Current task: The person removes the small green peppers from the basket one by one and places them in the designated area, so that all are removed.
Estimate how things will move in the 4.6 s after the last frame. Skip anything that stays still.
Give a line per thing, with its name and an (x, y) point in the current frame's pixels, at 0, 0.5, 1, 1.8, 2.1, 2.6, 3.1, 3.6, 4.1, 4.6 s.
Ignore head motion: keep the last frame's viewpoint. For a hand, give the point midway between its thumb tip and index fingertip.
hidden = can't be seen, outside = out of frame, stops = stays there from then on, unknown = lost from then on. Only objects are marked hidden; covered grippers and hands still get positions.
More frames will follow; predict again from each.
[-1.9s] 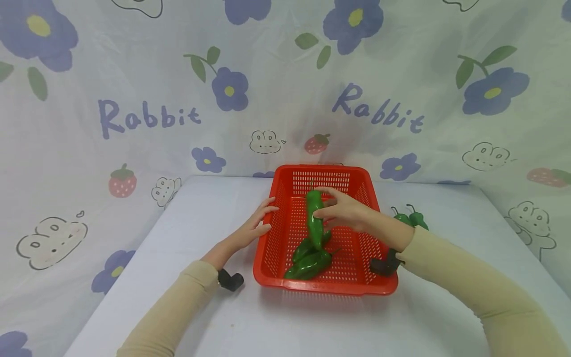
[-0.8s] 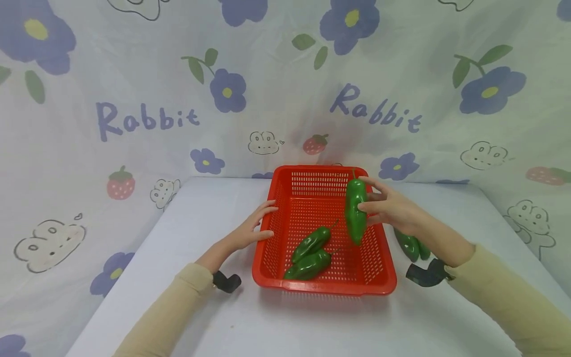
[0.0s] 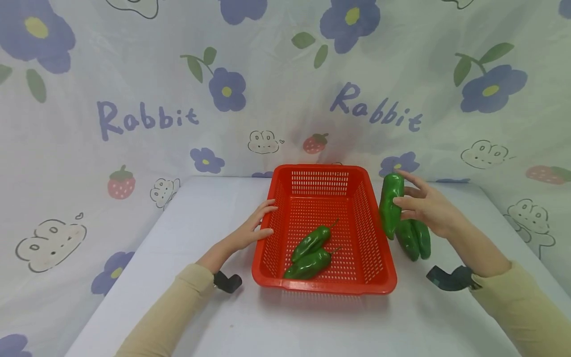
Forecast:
green pepper: (391, 205) (414, 211) (432, 212) (441, 220) (441, 225) (439, 232) stops
right hand: (388, 184) (413, 192) (431, 195) (439, 207) (437, 212) (435, 219) (431, 222) (433, 223) (441, 221) (438, 212)

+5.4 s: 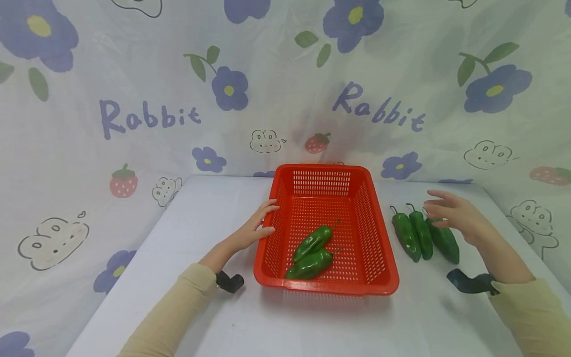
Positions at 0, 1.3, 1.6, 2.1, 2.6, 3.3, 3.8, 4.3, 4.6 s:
green pepper: (313, 242) (313, 242) (313, 242) (313, 242) (313, 242) (307, 244) (302, 238) (293, 237) (290, 238)
right hand: (419, 199) (357, 185) (340, 192) (316, 207) (303, 218) (300, 223) (295, 224) (286, 228) (282, 232)

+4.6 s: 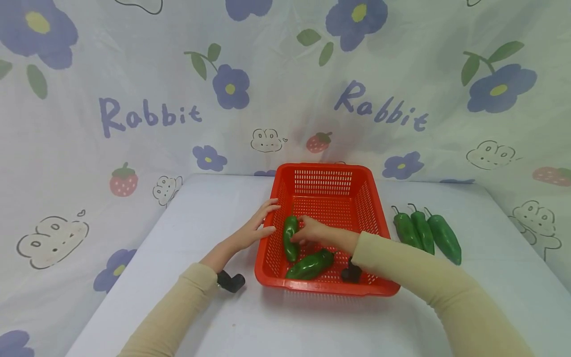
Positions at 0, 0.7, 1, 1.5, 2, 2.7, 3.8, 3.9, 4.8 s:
green pepper: (291, 238) (289, 240) (288, 240) (290, 237) (291, 229) (298, 210) (311, 189) (314, 186) (342, 178)
right hand: (283, 232) (278, 231) (277, 231) (280, 227) (282, 217) (289, 198) (307, 175) (310, 172) (341, 164)

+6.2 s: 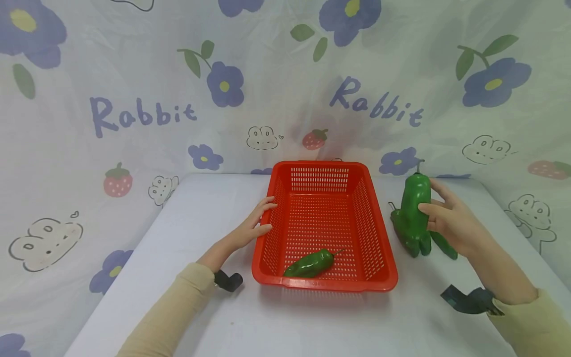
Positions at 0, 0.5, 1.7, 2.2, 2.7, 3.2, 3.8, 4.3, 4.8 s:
green pepper: (415, 206) (425, 227) (433, 269) (430, 279) stops
right hand: (416, 191) (426, 211) (429, 253) (424, 261) (424, 267) (424, 263) (427, 258) (433, 252) (433, 241)

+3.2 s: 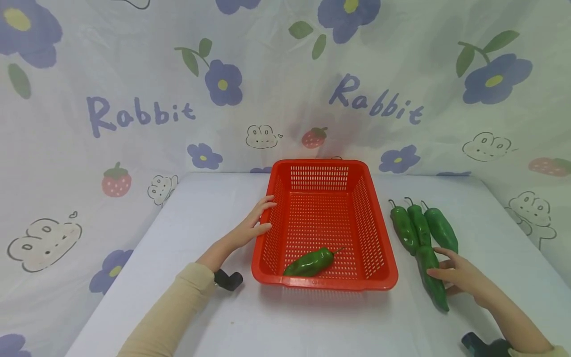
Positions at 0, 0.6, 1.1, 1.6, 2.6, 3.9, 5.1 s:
right hand: (424, 262) (427, 257) (433, 250) (433, 239) (403, 211) (323, 219) (298, 251)

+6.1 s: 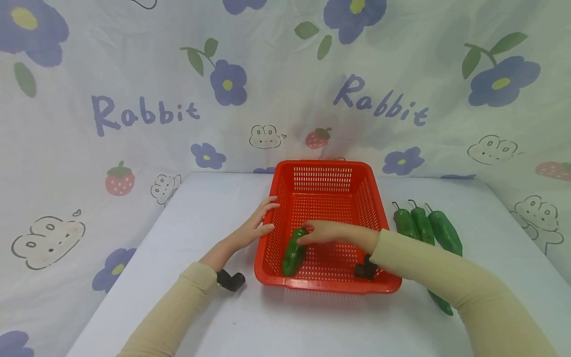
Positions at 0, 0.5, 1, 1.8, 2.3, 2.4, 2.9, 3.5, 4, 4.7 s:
green pepper: (294, 252) (289, 251) (288, 251) (287, 249) (287, 248) (287, 248) (288, 240) (293, 226) (299, 209) (316, 201)
right hand: (289, 238) (282, 237) (280, 233) (277, 232) (277, 233) (277, 232) (278, 221) (284, 205) (292, 189) (310, 180)

